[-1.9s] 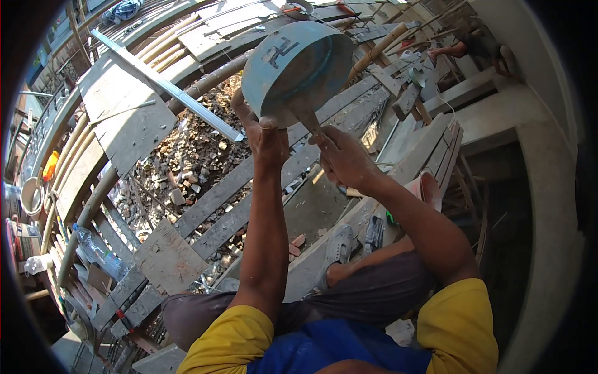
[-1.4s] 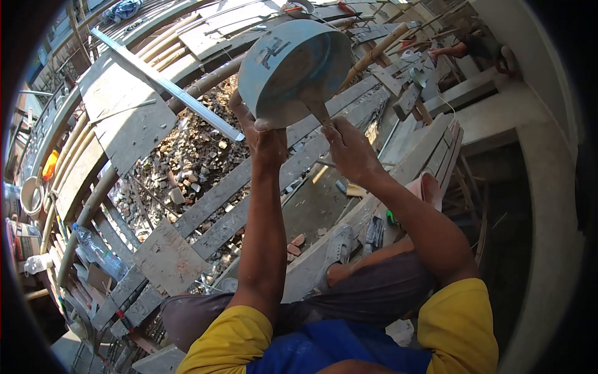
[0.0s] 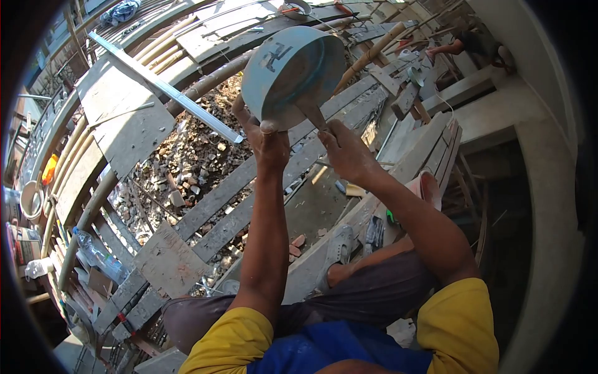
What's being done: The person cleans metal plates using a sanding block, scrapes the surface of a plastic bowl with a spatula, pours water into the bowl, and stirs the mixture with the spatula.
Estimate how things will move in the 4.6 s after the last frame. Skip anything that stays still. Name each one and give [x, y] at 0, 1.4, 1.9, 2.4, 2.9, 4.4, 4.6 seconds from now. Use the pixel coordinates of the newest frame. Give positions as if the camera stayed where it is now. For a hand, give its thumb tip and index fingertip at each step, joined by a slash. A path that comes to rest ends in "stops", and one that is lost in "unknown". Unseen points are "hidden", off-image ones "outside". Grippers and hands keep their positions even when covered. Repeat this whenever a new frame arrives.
blue plastic bowl: [293, 77] [279, 80] [270, 83] [296, 76] [315, 82] [288, 62] [292, 62]
metal spatula: [316, 117] hidden [308, 125] [331, 105] [336, 105] [291, 119] [303, 110]
left hand: [259, 132]/[246, 88] [244, 106]/[257, 93] [247, 126]/[252, 98] [270, 131]/[246, 99] [305, 137]/[257, 81] [276, 124]/[237, 80] [281, 126]/[239, 79]
right hand: [316, 137]/[318, 141] [326, 163]/[320, 147] [328, 154]/[321, 136] [354, 131]/[339, 101] [343, 125]/[342, 104] [323, 138]/[307, 108] [325, 137]/[308, 105]

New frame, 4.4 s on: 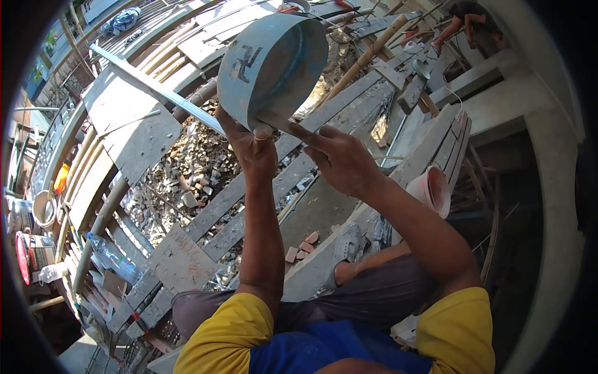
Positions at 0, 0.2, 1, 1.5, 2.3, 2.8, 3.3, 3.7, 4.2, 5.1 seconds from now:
blue plastic bowl: [273, 72] [276, 71] [280, 68] [276, 69] [278, 68] [266, 70] [268, 62] [279, 76] [288, 97] [278, 118]
metal spatula: [283, 125] [295, 115] [308, 99] [304, 99] [303, 104] [295, 108] [315, 83] [336, 85] [278, 148] [310, 128]
left hand: [261, 136]/[229, 92] [265, 138]/[230, 91] [270, 133]/[230, 89] [265, 134]/[226, 89] [266, 132]/[221, 89] [261, 133]/[221, 87] [268, 133]/[215, 84] [266, 138]/[225, 88] [273, 140]/[242, 102] [252, 138]/[244, 120]
right hand: [317, 142]/[297, 114] [319, 140]/[298, 111] [328, 130]/[310, 99] [320, 128]/[304, 100] [318, 130]/[304, 101] [321, 127]/[303, 101] [336, 113]/[329, 82] [335, 109]/[339, 97] [284, 152]/[282, 168] [313, 139]/[315, 135]

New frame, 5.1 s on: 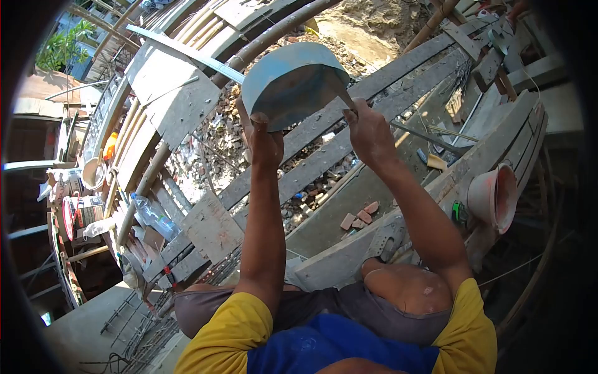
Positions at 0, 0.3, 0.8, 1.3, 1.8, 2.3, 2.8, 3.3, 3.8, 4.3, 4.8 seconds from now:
blue plastic bowl: [294, 85] [304, 93] [306, 89] [303, 87] [304, 89] [302, 91] [305, 90] [296, 87] [286, 88] [280, 84] [300, 84]
metal spatula: [344, 96] [309, 131] [306, 135] [311, 126] [312, 129] [310, 128] [300, 139] [316, 125] [313, 123] [300, 132] [316, 124]
left hand: [252, 114]/[256, 89] [273, 125]/[269, 99] [272, 119]/[274, 97] [280, 114]/[284, 102] [266, 114]/[276, 99] [287, 121]/[281, 104] [297, 123]/[286, 110] [255, 116]/[263, 99] [279, 114]/[264, 99] [235, 128]/[248, 97] [275, 119]/[261, 95]
right hand: [347, 112]/[352, 106] [313, 147]/[314, 148] [315, 146]/[319, 152] [317, 141]/[317, 148] [316, 140]/[318, 141] [313, 145]/[316, 152] [309, 148]/[311, 154] [316, 146]/[321, 144] [307, 149]/[312, 151] [309, 147]/[315, 146] [331, 134]/[338, 132]

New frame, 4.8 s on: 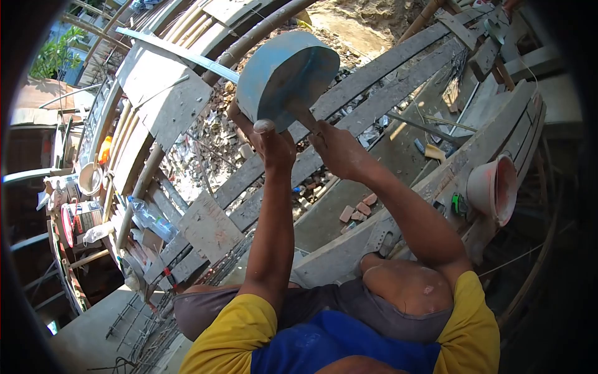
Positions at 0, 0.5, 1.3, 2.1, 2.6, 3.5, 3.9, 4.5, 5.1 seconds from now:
blue plastic bowl: [287, 79] [291, 80] [291, 81] [270, 76] [275, 75] [271, 72] [263, 81] [308, 114] [308, 108]
metal spatula: [307, 120] [315, 112] [306, 118] [315, 98] [313, 115] [318, 119] [362, 87] [359, 89] [349, 110]
left hand: [261, 118]/[247, 93] [266, 133]/[248, 95] [265, 134]/[248, 94] [228, 125]/[232, 88] [258, 132]/[227, 92] [238, 128]/[225, 89] [212, 108]/[228, 84] [258, 93]/[273, 94] [303, 117]/[287, 103]
right hand: [323, 129]/[331, 127] [323, 127]/[330, 122] [325, 124]/[331, 120] [326, 125]/[324, 108] [324, 137]/[326, 108] [320, 131]/[325, 121] [341, 109]/[349, 110] [346, 112]/[353, 109] [342, 130]/[349, 126]

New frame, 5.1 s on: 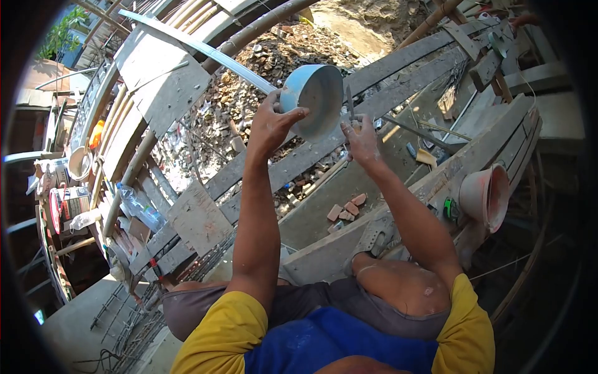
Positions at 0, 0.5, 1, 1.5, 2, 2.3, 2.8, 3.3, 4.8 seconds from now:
blue plastic bowl: [312, 101] [310, 139] [319, 133] [325, 128] [331, 126] stops
metal spatula: [351, 108] [324, 159] [322, 163] [329, 150] [325, 157] [327, 152] [341, 139] [334, 148] hidden
left hand: [307, 110]/[291, 94] [315, 132]/[303, 117] [335, 116]/[318, 106] [341, 107]/[326, 105] [347, 106]/[330, 104] [348, 105]/[331, 104] [349, 108]/[333, 104] [350, 108]/[332, 105] [346, 105]/[326, 101]
right hand: [343, 127]/[350, 124] [335, 174]/[334, 161] [332, 172]/[326, 159] [338, 161]/[335, 153] [337, 158]/[334, 152] [340, 158]/[335, 149] [348, 148]/[342, 138] [348, 150]/[340, 140] unknown

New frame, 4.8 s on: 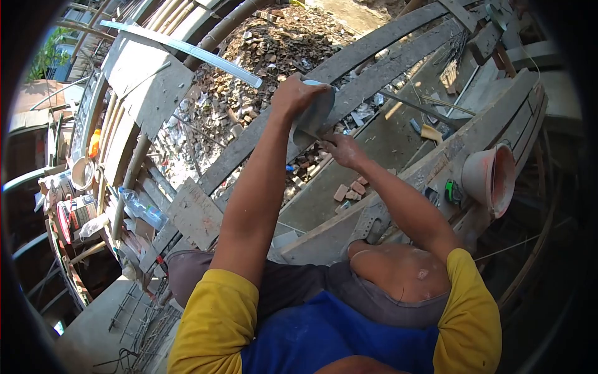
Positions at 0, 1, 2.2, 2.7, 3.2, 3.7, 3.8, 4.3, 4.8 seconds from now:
metal spatula: hidden [310, 146] [315, 145] [317, 138] [327, 123] [327, 120] [329, 126] stops

